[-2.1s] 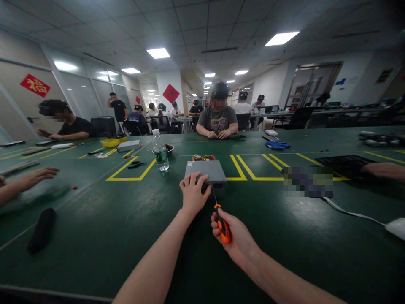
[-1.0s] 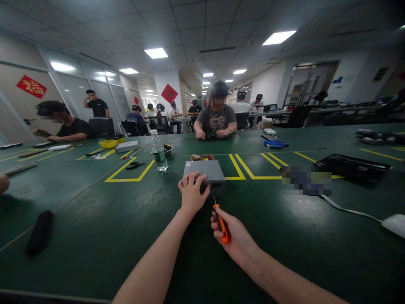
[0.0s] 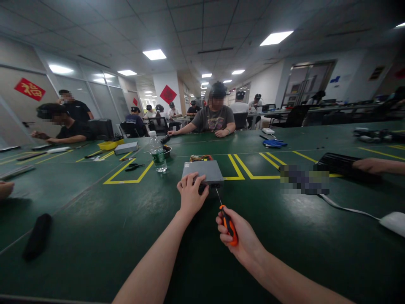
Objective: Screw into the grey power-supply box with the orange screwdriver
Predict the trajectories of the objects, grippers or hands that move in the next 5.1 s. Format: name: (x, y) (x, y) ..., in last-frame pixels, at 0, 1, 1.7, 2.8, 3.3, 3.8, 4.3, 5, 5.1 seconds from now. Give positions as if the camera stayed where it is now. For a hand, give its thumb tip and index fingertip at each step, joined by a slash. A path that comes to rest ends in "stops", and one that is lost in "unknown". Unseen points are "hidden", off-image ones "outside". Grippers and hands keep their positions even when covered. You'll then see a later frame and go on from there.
orange and black screwdriver: (227, 220) (229, 217) (229, 216) (228, 217) (230, 217) (230, 217) (229, 218) (217, 221) (218, 219)
right hand: (223, 208)/(221, 213) (227, 207)/(223, 210) (226, 206)/(225, 210) (227, 206)/(222, 210) (225, 206)/(225, 210) (226, 206)/(225, 210) (226, 205)/(224, 211) (216, 209)/(211, 217) (216, 208)/(210, 215)

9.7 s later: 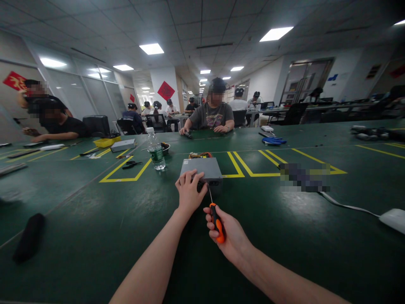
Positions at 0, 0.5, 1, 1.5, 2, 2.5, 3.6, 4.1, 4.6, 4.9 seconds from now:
orange and black screwdriver: (215, 216) (217, 216) (217, 216) (217, 215) (216, 215) (215, 215) (214, 216) (215, 215) (228, 216) (228, 216)
right hand: (215, 207)/(209, 210) (214, 205)/(210, 210) (214, 204)/(210, 209) (215, 205)/(210, 209) (216, 205)/(210, 209) (215, 205)/(209, 209) (214, 206)/(208, 209) (215, 205)/(209, 209) (227, 206)/(222, 210) (227, 205)/(221, 210)

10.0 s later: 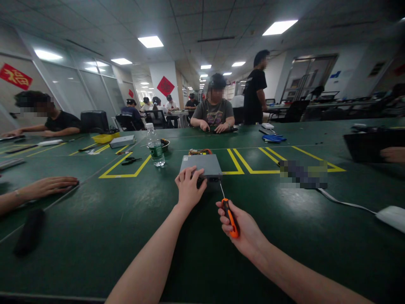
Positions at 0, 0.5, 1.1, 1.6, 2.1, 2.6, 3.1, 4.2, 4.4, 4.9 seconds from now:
orange and black screwdriver: (228, 212) (228, 213) (230, 212) (228, 212) (229, 212) (229, 211) (227, 213) (218, 215) (217, 213) (217, 211)
right hand: (228, 202)/(221, 203) (227, 202)/(222, 205) (226, 202)/(225, 205) (225, 201)/(225, 206) (226, 202)/(222, 205) (228, 202)/(221, 204) (226, 202)/(221, 204) (216, 204)/(210, 211) (217, 203)/(210, 209) (217, 201)/(211, 206)

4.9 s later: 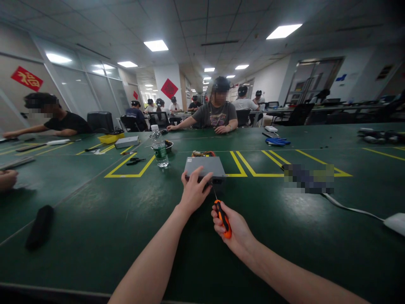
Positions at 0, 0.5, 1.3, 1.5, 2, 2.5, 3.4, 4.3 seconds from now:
left hand: (209, 186)/(212, 174) (211, 186)/(214, 187) (208, 182)/(209, 172) stops
right hand: (220, 203)/(215, 208) (224, 207)/(221, 194) (218, 238)/(211, 227) (220, 237)/(214, 226) (222, 235)/(215, 222) (223, 235)/(219, 219) (223, 236)/(215, 217) (227, 232)/(218, 216)

